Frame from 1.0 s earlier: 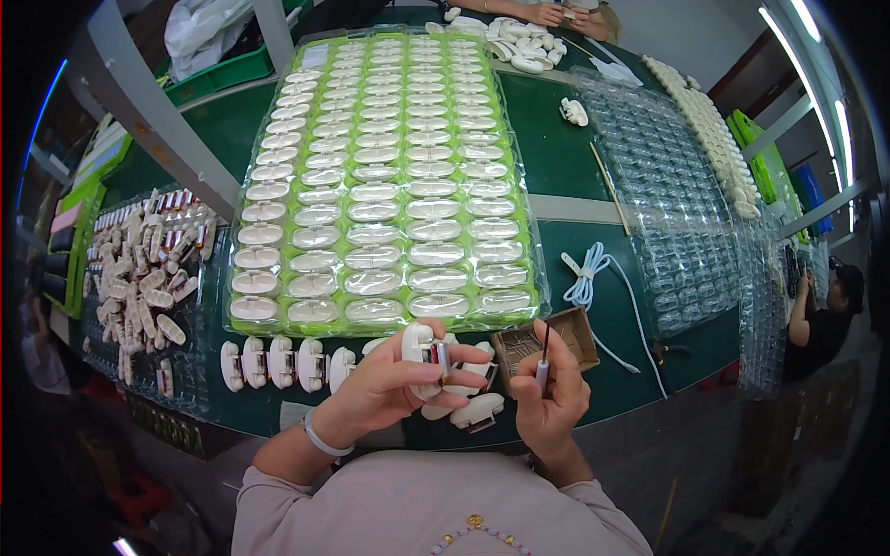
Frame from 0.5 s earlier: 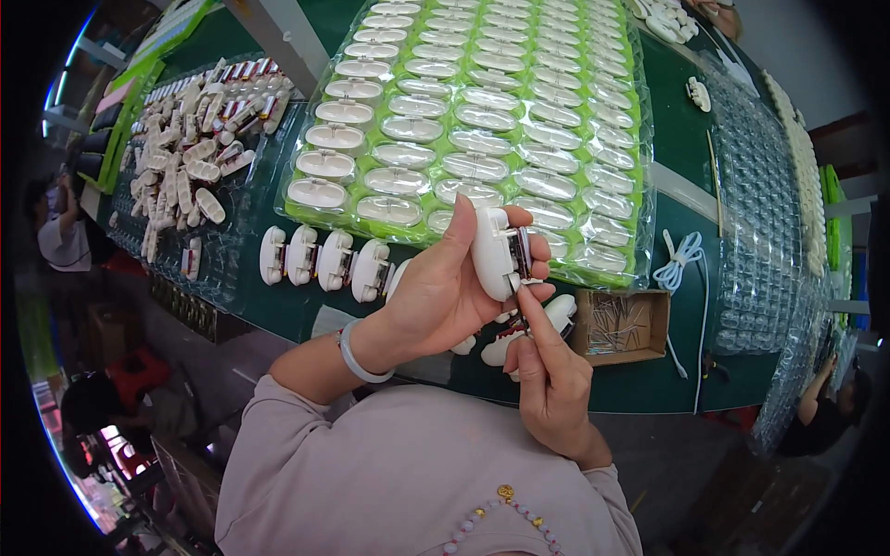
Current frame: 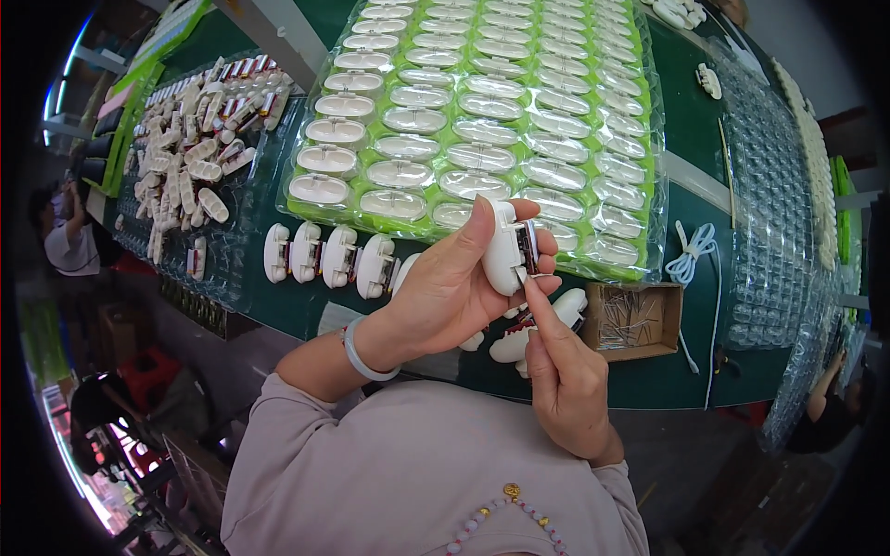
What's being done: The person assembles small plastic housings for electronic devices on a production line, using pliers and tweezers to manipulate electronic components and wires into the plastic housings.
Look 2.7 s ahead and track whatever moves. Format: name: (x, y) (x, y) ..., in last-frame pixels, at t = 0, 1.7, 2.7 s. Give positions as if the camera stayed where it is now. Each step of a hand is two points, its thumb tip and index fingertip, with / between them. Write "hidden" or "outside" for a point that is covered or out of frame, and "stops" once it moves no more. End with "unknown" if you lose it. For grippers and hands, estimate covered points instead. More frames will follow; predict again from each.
white plastic housing with electronics: (509, 249) (533, 303) hidden
thin metal hand tool: (528, 297) (664, 317) (672, 343)
white plastic housing: (709, 81) (709, 81) (689, 95)
left hand: (464, 199)/(533, 208) (537, 325)/(563, 280) (697, 104)/(681, 72)
right hand: (530, 342)/(535, 283) (653, 338)/(659, 305) (660, 349)/(673, 329)

